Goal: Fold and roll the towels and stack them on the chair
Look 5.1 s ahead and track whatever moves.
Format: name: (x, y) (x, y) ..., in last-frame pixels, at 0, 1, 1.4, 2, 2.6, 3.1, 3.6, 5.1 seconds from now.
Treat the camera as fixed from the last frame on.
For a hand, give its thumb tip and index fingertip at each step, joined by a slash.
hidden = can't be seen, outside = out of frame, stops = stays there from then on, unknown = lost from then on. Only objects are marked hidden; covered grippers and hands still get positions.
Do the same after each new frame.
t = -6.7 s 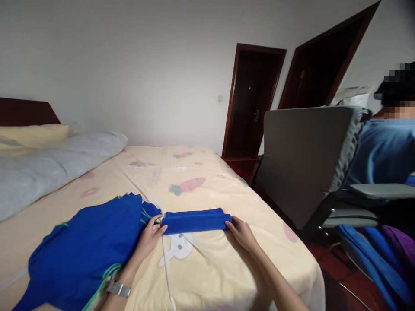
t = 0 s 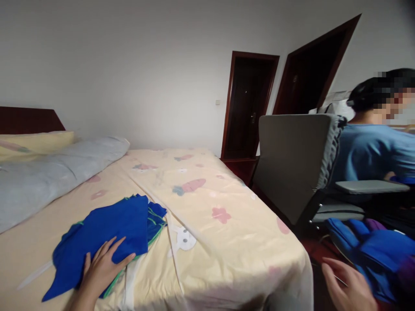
blue towel: (104, 236) (100, 237) (116, 240) (193, 263) (191, 259) (197, 268) (194, 235) (207, 247)
left hand: (128, 252)/(126, 239) (133, 247)/(135, 246) (162, 242)/(165, 245) (162, 241)/(161, 232) (158, 235)/(161, 236) unknown

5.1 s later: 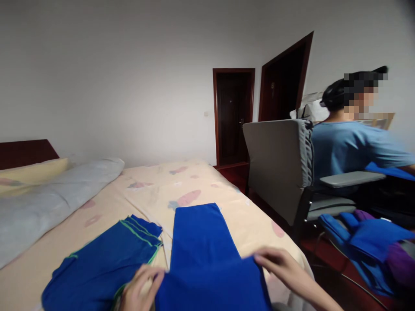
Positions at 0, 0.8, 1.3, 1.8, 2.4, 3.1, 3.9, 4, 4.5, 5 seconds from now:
blue towel: (206, 263) (202, 246) (194, 225) (199, 250) (201, 251) (200, 238) (202, 243) (202, 245) (201, 244) (204, 249)
left hand: (161, 269)/(163, 267) (181, 205)/(179, 208) (138, 208)/(137, 204) (140, 215)/(139, 211) (170, 209)/(172, 208) (191, 289)/(197, 270) (170, 299)/(184, 288) (177, 294)/(191, 278) (173, 297)/(182, 279) (165, 300)/(177, 295)
right hand: (254, 258)/(251, 265) (212, 201)/(212, 203) (240, 194)/(239, 187) (238, 202)/(238, 200) (212, 201)/(209, 201) (213, 272)/(209, 253) (216, 277)/(210, 271) (211, 276)/(204, 267) (235, 271)/(227, 253) (247, 273)/(234, 270)

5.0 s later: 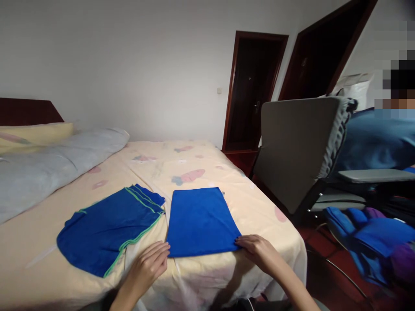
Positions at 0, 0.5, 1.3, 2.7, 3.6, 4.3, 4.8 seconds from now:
blue towel: (202, 221) (200, 217) (200, 216) (199, 216) (200, 215) (199, 210) (199, 208)
left hand: (164, 257)/(176, 255) (170, 242)/(170, 247) unknown
right hand: (244, 246)/(231, 242) (244, 237)/(236, 237) (238, 225)/(235, 230) (230, 227)/(224, 221) (231, 237)/(224, 226) (235, 224)/(226, 221) (229, 214)/(229, 211)

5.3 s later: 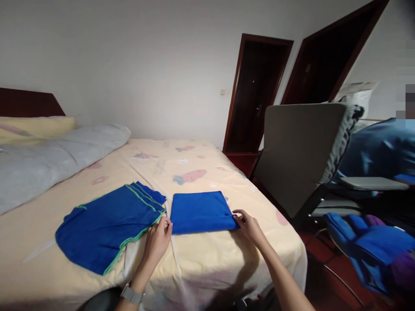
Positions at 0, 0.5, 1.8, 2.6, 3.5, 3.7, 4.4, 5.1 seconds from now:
left hand: (171, 225)/(172, 226) (196, 238)/(202, 228) (187, 237)/(195, 229) (196, 237)/(203, 227) (196, 238)/(204, 231) (188, 237)/(197, 231) (192, 237)/(198, 228) (172, 239)/(179, 230)
right hand: (234, 215)/(231, 213) (208, 233)/(204, 222) (225, 233)/(216, 222) (210, 235)/(202, 223) (211, 236)/(203, 225) (226, 233)/(217, 224) (207, 236)/(198, 225) (238, 232)/(224, 222)

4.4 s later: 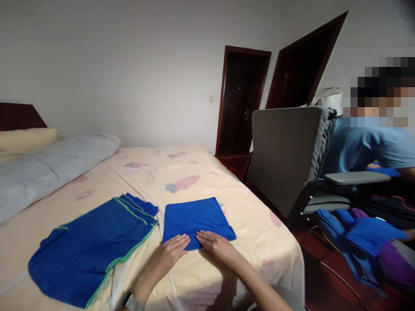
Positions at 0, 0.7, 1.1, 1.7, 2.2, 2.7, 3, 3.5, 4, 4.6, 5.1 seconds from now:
left hand: (187, 251)/(194, 240) (166, 256)/(173, 244) (166, 237)/(170, 232) (165, 228)/(162, 225) (174, 242)/(179, 235) (177, 245)/(185, 233) (177, 245)/(184, 233) (186, 244)/(192, 233) (183, 243)/(189, 232) (172, 248)/(177, 235) (167, 249)/(174, 236)
right hand: (204, 248)/(194, 237) (234, 240)/(220, 231) (232, 226)/(223, 220) (227, 216)/(224, 210) (219, 225)/(213, 220) (212, 236)/(205, 226) (226, 231)/(219, 223) (210, 238)/(203, 227) (215, 235)/(209, 222) (226, 232)/(218, 224) (228, 233)/(220, 226)

